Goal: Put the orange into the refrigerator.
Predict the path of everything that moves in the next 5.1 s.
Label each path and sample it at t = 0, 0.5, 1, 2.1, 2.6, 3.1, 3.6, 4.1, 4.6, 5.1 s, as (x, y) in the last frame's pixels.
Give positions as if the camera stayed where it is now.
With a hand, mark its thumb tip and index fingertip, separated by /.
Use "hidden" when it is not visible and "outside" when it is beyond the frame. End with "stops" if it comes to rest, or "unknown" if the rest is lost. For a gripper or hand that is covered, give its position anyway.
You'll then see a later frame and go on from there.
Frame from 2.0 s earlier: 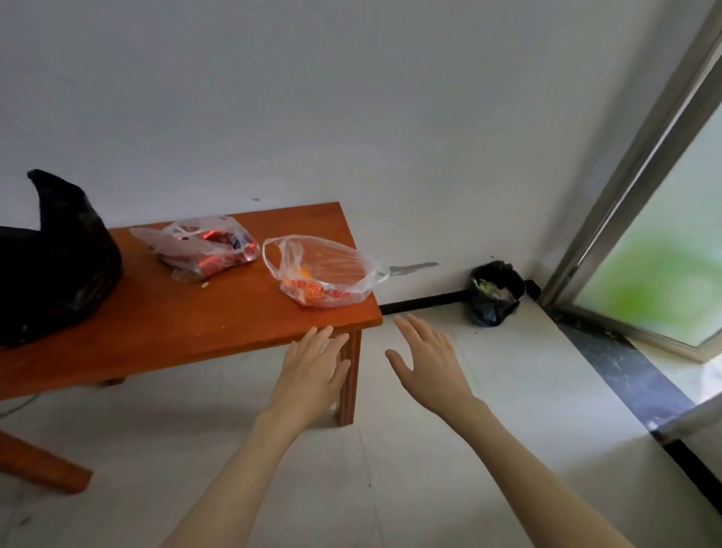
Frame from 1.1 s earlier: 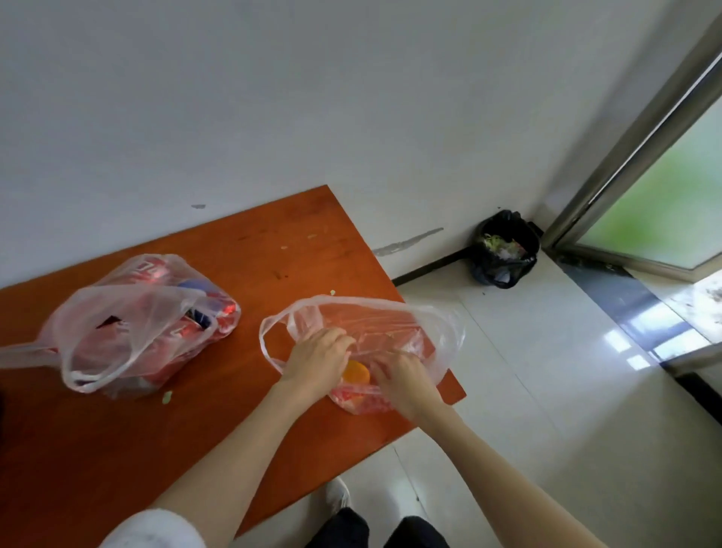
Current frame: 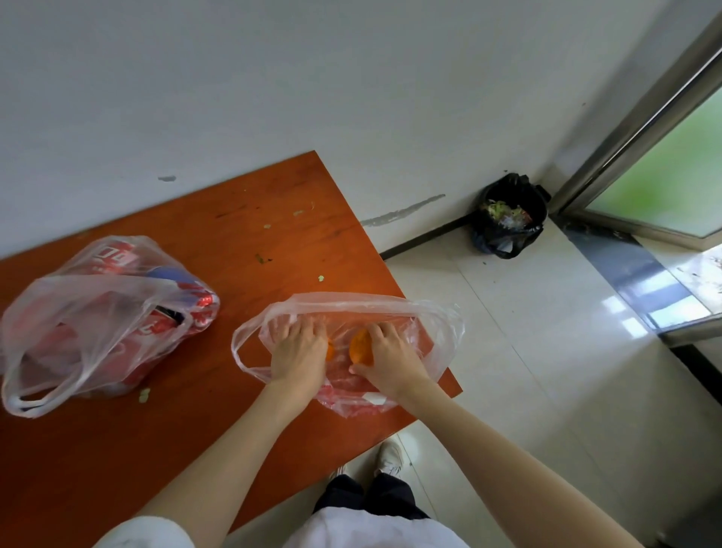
orange: (325, 350) (328, 341) (364, 355) outside hidden hidden hidden hidden hidden hidden
orange: (362, 348) (370, 344) (431, 373) hidden hidden hidden hidden hidden hidden hidden
left hand: (320, 348)/(321, 308) (332, 353)/(324, 304) (385, 388)/(373, 320) outside unknown
right hand: (351, 363)/(364, 321) (361, 355)/(374, 311) (397, 382)/(449, 334) unknown

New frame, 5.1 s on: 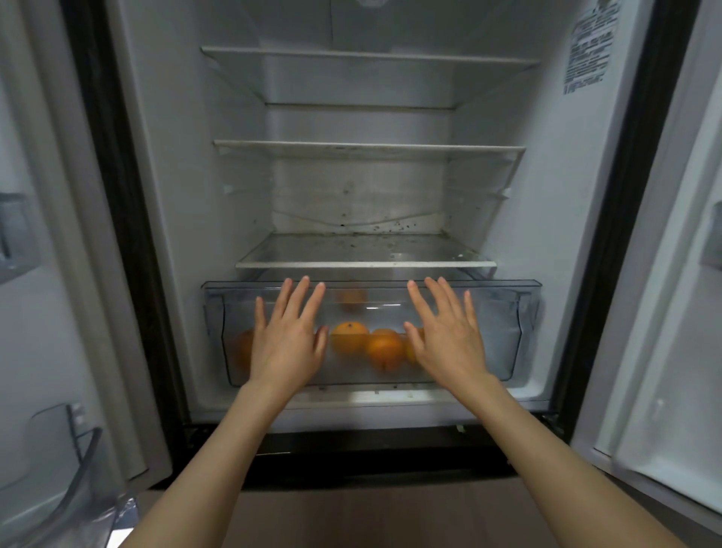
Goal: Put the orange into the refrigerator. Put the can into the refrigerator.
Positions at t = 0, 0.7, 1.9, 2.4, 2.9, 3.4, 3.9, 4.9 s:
clear refrigerator drawer: (372, 333) (364, 304) (443, 390) hidden hidden hidden hidden hidden
left hand: (326, 322)/(319, 278) (336, 297)/(327, 259) outside unknown
right hand: (405, 319)/(412, 275) (391, 295)/(401, 258) outside unknown

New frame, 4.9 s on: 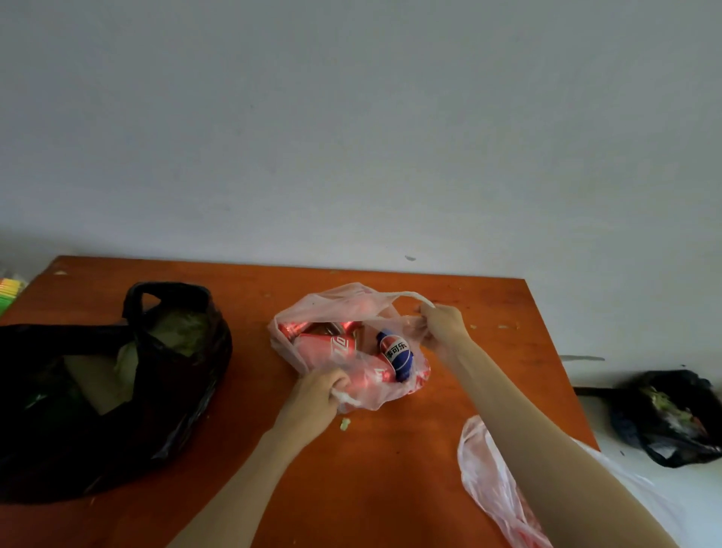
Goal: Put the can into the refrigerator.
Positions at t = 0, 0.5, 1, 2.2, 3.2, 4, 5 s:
translucent plastic bag of cans: (350, 346) (334, 359) (345, 353) (355, 363) (369, 361) (354, 350) (361, 372)
right hand: (418, 313)/(410, 315) (353, 332)/(373, 311) (398, 332)/(405, 340) (427, 313)/(428, 340) (483, 313)/(497, 337) (461, 299)/(455, 312) (440, 366)/(435, 367)

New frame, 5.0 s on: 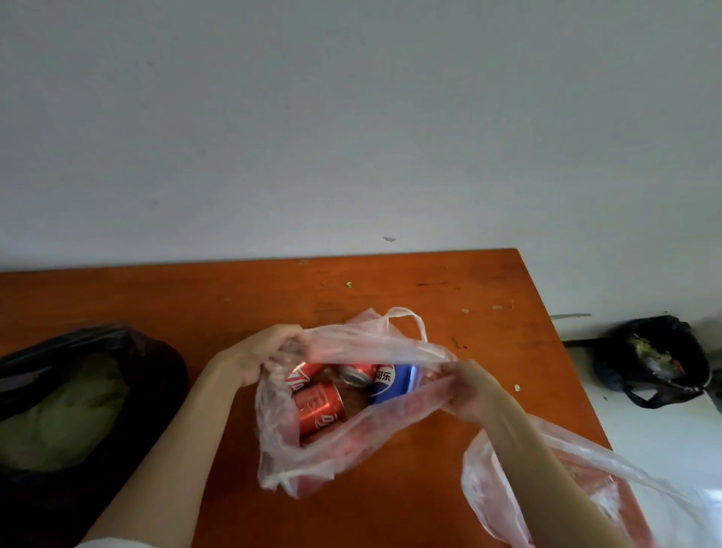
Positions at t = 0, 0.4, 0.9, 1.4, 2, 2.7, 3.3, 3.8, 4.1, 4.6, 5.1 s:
red Coca-Cola can: (315, 408) (315, 408) (315, 408) (328, 415) (324, 414) outside hidden hidden hidden hidden hidden
blue Pepsi can: (394, 382) (394, 382) (394, 382) (385, 392) (386, 405) outside hidden hidden hidden hidden hidden
left hand: (313, 342)/(306, 355) (277, 308)/(265, 308) (362, 472)/(363, 489) (337, 408)/(323, 381) (334, 416)/(322, 384) (460, 478)/(457, 429) unknown
right hand: (435, 371)/(428, 372) (416, 346)/(419, 363) (381, 371)/(385, 325) (362, 392)/(412, 375) (369, 411)/(402, 393) outside unknown

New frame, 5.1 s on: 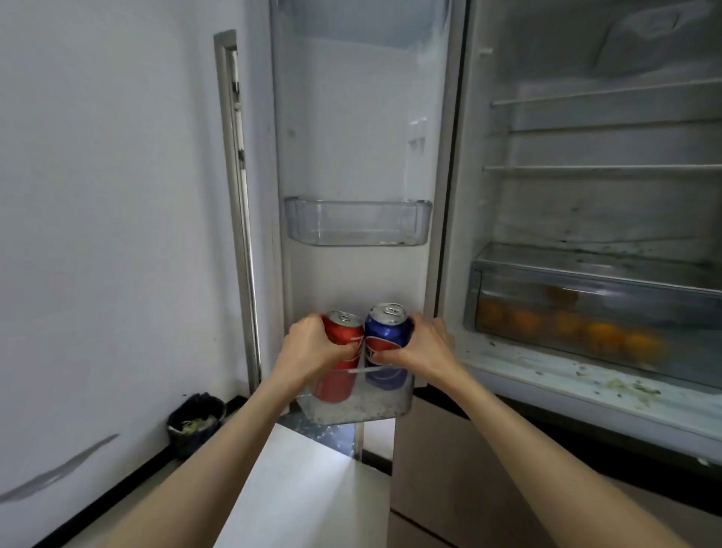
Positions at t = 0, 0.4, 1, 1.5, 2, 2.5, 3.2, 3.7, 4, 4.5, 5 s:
left hand: (358, 345)/(345, 340) (352, 354)/(340, 336) (258, 381)/(250, 340) outside outside outside outside outside outside outside outside
right hand: (372, 353)/(393, 324) (374, 351)/(390, 326) (298, 377)/(313, 321) outside outside outside outside outside outside outside outside

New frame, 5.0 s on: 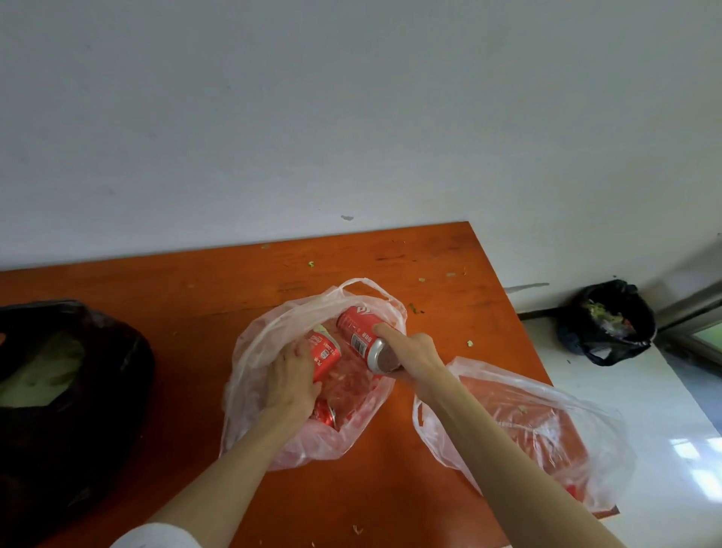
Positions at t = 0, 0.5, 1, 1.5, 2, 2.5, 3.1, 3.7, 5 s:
red Coca-Cola can: (317, 355) (335, 348) (537, 383) outside hidden hidden hidden hidden hidden
red Coca-Cola can: (370, 338) (423, 330) (702, 431) hidden hidden hidden hidden hidden hidden
left hand: (328, 375)/(305, 327) (350, 345)/(329, 319) (566, 390)/(511, 352) unknown
right hand: (370, 328)/(385, 342) (439, 327)/(428, 331) outside/(622, 380) unknown

